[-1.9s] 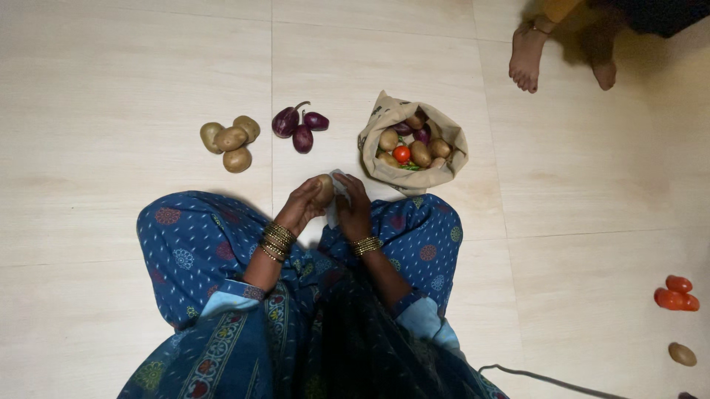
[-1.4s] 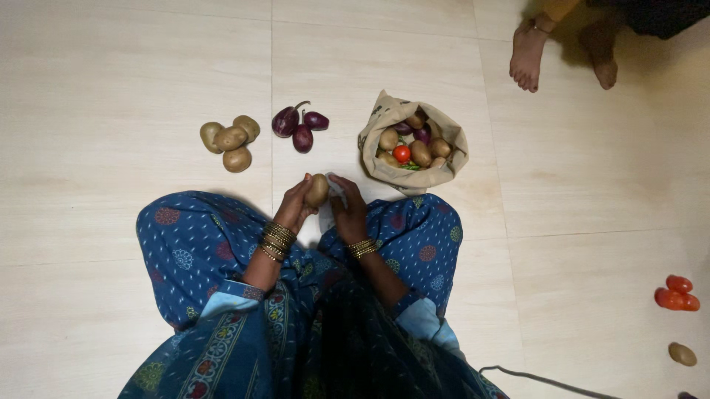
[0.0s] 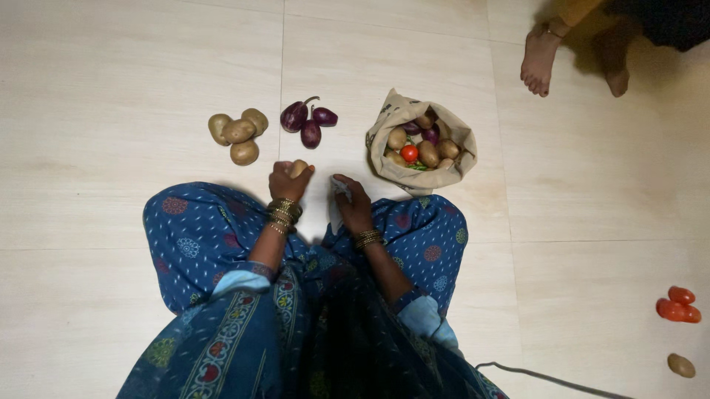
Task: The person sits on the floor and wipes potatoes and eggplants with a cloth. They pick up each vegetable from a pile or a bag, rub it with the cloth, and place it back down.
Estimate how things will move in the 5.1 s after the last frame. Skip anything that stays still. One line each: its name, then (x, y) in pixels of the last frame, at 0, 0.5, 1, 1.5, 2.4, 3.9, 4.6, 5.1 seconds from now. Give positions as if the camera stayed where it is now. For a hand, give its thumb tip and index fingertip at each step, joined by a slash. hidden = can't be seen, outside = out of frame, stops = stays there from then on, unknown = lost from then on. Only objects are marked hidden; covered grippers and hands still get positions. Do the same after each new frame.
smooth brown potato: (296, 170) (284, 160) (272, 150) stops
oval tan potato: (396, 158) (396, 158) (396, 158) hidden hidden (318, 183) (329, 195) (331, 193)
small grey cloth: (338, 195) (337, 199) (430, 177) (422, 174) (410, 173) (326, 195) (349, 189) (352, 190)
left hand: (313, 168)/(288, 165) (289, 154)/(275, 142) (390, 158)/(391, 146) (400, 166)/(405, 151) (399, 158)/(398, 148) (312, 192)/(319, 177) (324, 194)/(322, 185) (323, 189)/(327, 180)
right hand: (339, 195)/(338, 176) (336, 197)/(334, 179) (440, 171)/(458, 163) (425, 171)/(438, 161) (408, 175)/(423, 162) (333, 214)/(319, 192) (345, 195)/(345, 178) (346, 192)/(346, 178)

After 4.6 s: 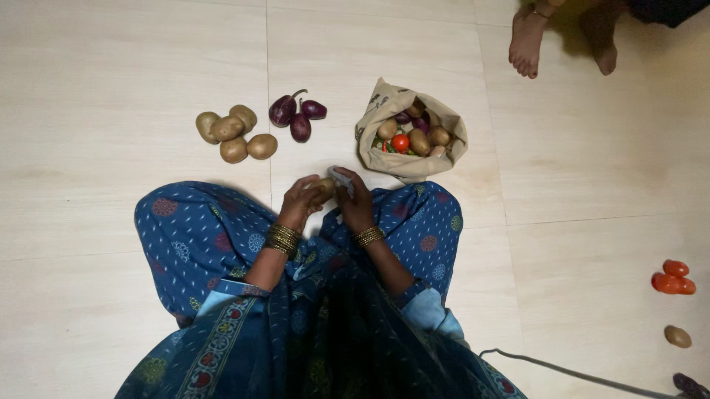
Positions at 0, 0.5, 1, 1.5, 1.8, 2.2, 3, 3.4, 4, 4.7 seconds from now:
oval tan potato: (322, 188) (324, 186) (324, 187) (321, 191) (305, 180) (321, 192) (294, 177) (312, 185) (317, 192) (300, 180)
small grey cloth: (342, 181) (344, 181) (341, 180) (339, 184) (314, 195) (340, 187) (304, 203) (330, 187) (332, 186) (309, 198)
left hand: (317, 187)/(314, 178) (316, 182)/(319, 173) (319, 181)/(325, 174) (313, 180)/(323, 179) (294, 170)/(305, 172) (314, 179)/(325, 182) (285, 173)/(294, 169) (302, 177)/(311, 174) (311, 174)/(317, 183) (284, 168)/(307, 172)
right hand: (338, 187)/(337, 170) (338, 184)/(338, 169) (335, 184)/(336, 169) (332, 187)/(332, 173) (317, 209)/(305, 193) (334, 188)/(333, 174) (313, 220)/(296, 201) (329, 194)/(324, 176) (334, 193)/(328, 178) (316, 215)/(303, 192)

